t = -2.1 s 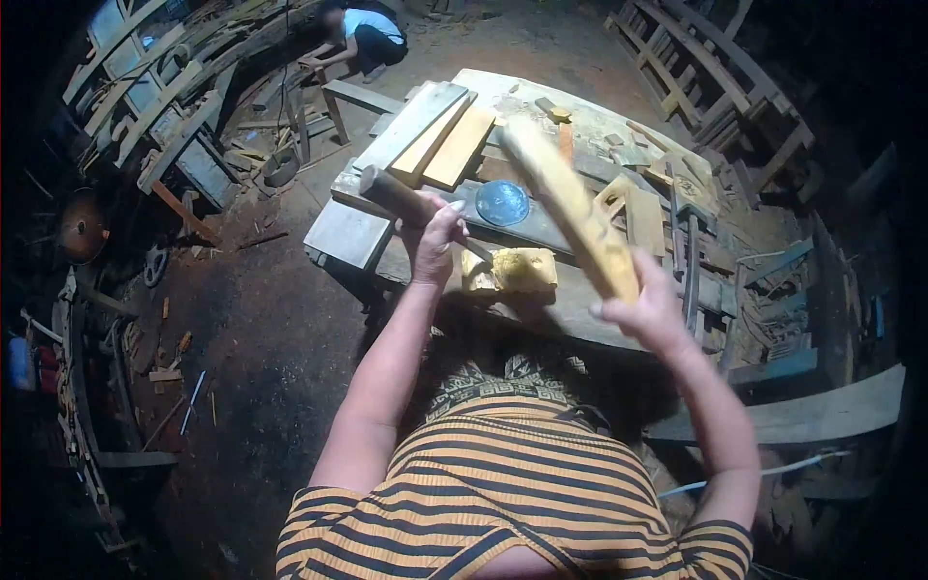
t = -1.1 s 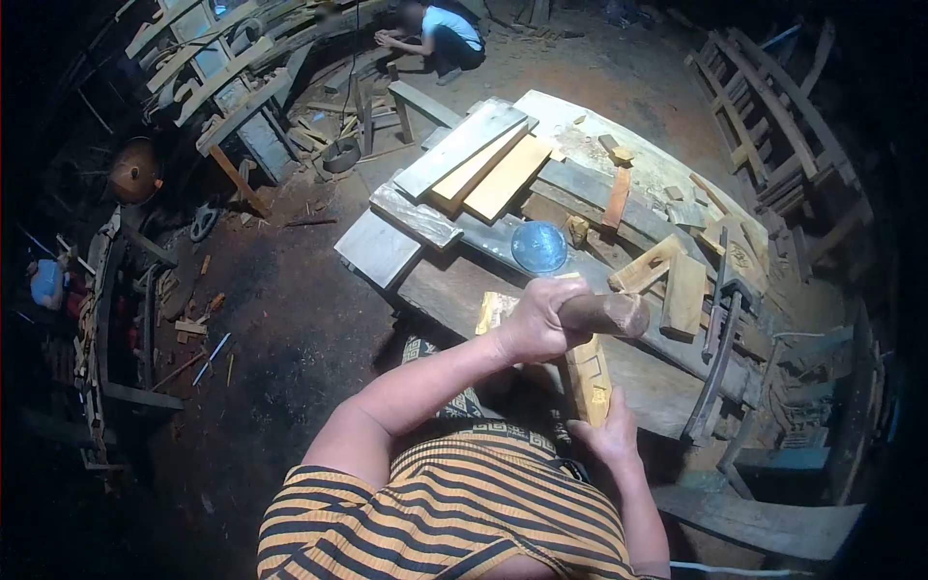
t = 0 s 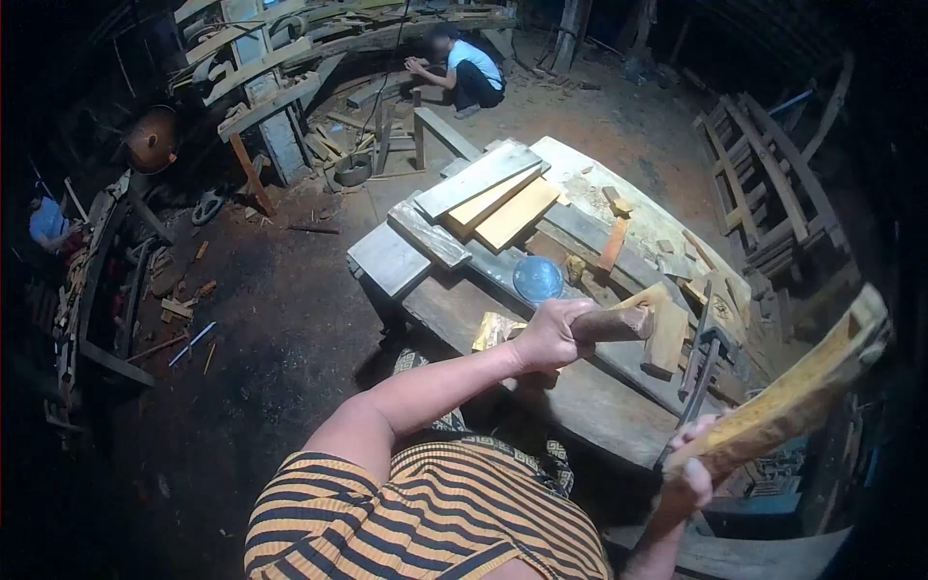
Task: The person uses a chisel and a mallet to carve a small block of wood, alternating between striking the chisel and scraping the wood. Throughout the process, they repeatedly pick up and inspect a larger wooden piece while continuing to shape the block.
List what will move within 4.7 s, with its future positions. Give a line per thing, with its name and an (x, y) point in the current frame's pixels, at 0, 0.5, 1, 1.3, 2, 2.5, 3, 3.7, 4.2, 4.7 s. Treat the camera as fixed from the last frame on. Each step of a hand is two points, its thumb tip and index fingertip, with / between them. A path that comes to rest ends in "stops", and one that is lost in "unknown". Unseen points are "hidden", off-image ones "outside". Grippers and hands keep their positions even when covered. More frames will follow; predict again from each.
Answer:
wooden-handled chisel: (583, 328) (518, 283) (543, 293) (597, 372) (618, 363) (576, 324) (562, 292) (568, 307) (581, 315) (575, 318)
long wooden stick mallet: (780, 402) (637, 359) (628, 363) (621, 356) (621, 356) (621, 356) (621, 356) (626, 359) (697, 343) (711, 332)
small carved yellow wood block: (506, 338) (506, 338) (506, 338) (506, 338) (528, 341) (522, 341) (511, 341) stops
left hand: (591, 344)/(596, 321) (549, 295)/(537, 291) (575, 305)/(565, 299) (593, 383)/(602, 366) (501, 359)/(508, 323) (500, 357)/(494, 313) (565, 327)/(573, 264) (592, 333)/(587, 302) (588, 337)/(598, 307) (589, 338)/(594, 310)
right hand: (677, 468)/(707, 405) (619, 422)/(646, 403) (619, 415)/(664, 379) (616, 419)/(657, 365) (681, 395)/(693, 371) (606, 339)/(618, 316) (561, 289)/(575, 260) (614, 409)/(646, 386) (639, 425)/(693, 371) (650, 424)/(685, 364)

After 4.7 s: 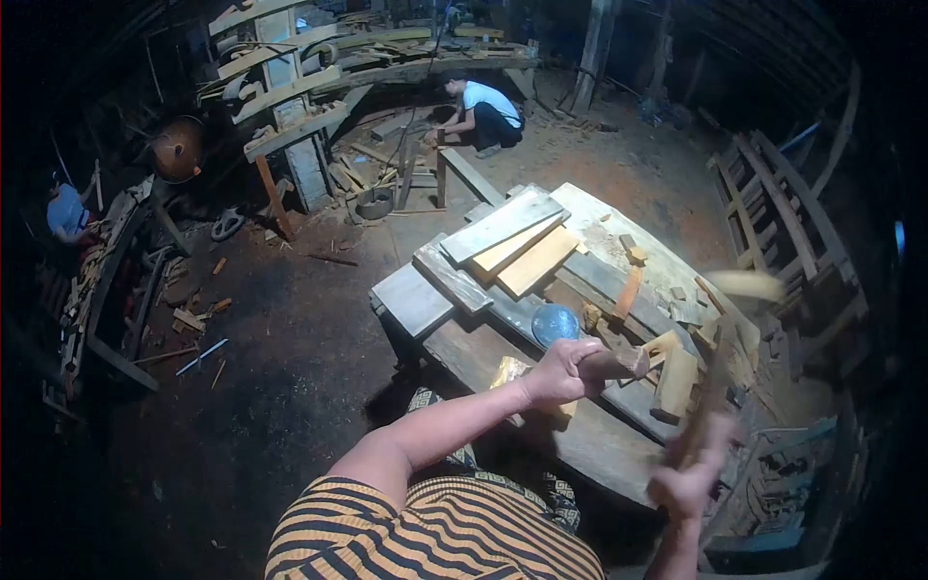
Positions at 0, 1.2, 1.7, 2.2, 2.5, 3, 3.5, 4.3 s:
wooden-handled chisel: (592, 367) (588, 363) (588, 360) (469, 302) (474, 310) (484, 311) (510, 321) (528, 325)
long wooden stick mallet: (718, 380) (772, 407) (659, 385) (575, 429) (575, 429) (637, 305) (550, 144) (627, 312)
left hand: (603, 386)/(610, 359) (602, 384)/(610, 358) (592, 380)/(609, 354) (473, 286)/(472, 284) (483, 301)/(481, 298) (513, 311)/(505, 313) (540, 330)/(531, 294) (554, 330)/(547, 305)
right hand: (657, 466)/(692, 410) (721, 472)/(758, 412) (624, 470)/(654, 419) (555, 485)/(578, 466) (554, 486)/(579, 464) (615, 416)/(650, 353) (584, 302)/(596, 205) (615, 412)/(642, 346)

